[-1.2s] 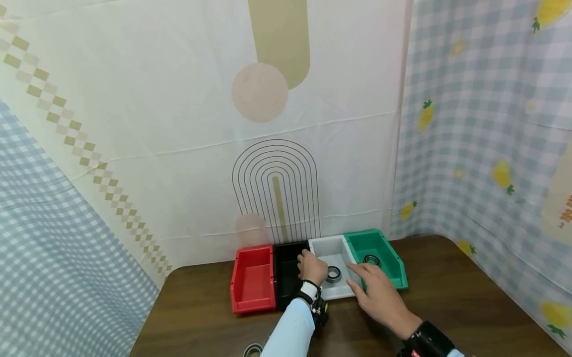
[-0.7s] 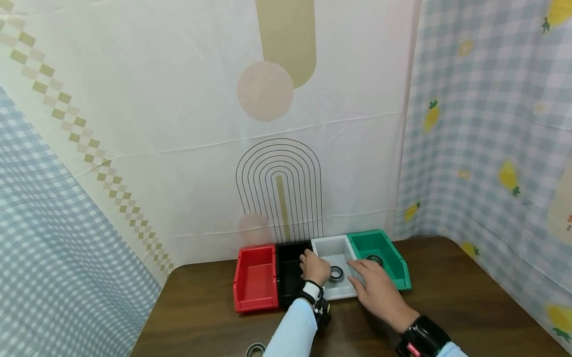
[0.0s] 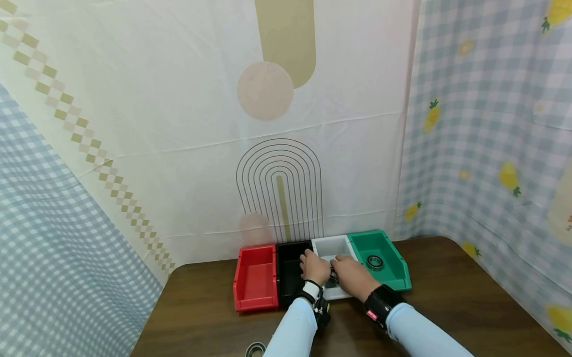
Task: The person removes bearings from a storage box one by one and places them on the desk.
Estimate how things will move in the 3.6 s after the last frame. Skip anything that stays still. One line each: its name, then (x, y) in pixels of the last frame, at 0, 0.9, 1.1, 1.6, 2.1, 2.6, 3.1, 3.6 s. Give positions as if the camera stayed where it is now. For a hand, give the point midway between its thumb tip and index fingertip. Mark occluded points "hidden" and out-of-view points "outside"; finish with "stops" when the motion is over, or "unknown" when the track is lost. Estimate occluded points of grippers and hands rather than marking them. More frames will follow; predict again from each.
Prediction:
metal ball bearing with black seal: (335, 274) hidden hidden hidden hidden (340, 266) (354, 297) (352, 308)
right hand: (336, 271) (334, 277) (334, 276) (333, 276) (335, 270) (340, 275) (350, 299) (348, 311)

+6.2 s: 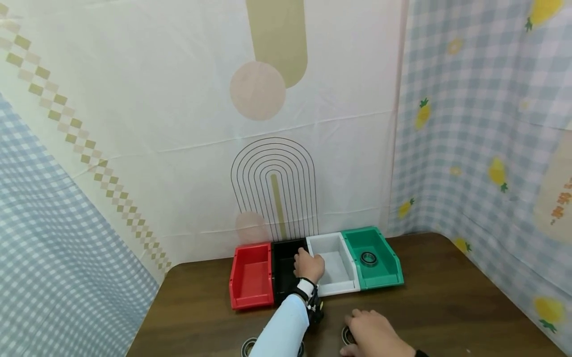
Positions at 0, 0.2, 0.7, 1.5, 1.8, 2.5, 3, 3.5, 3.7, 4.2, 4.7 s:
left hand: (311, 251) (311, 252) (311, 250) (321, 263) (337, 256) (352, 247) stops

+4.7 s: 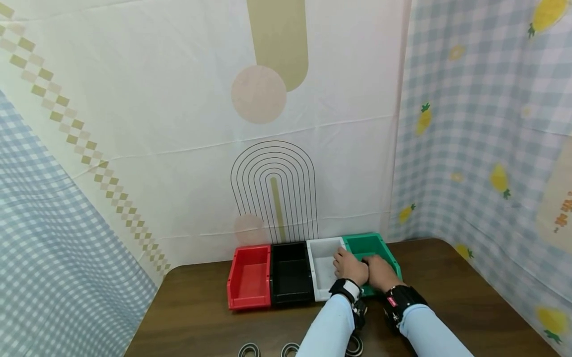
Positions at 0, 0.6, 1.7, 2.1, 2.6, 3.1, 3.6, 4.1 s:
metal ball bearing with black seal: (366, 263) (366, 262) (367, 263) (379, 273) (394, 306) (401, 320) (397, 334) (395, 335)
right hand: (364, 269) (366, 268) (367, 263) (377, 272) (388, 304) (393, 319) (390, 336) (389, 339)

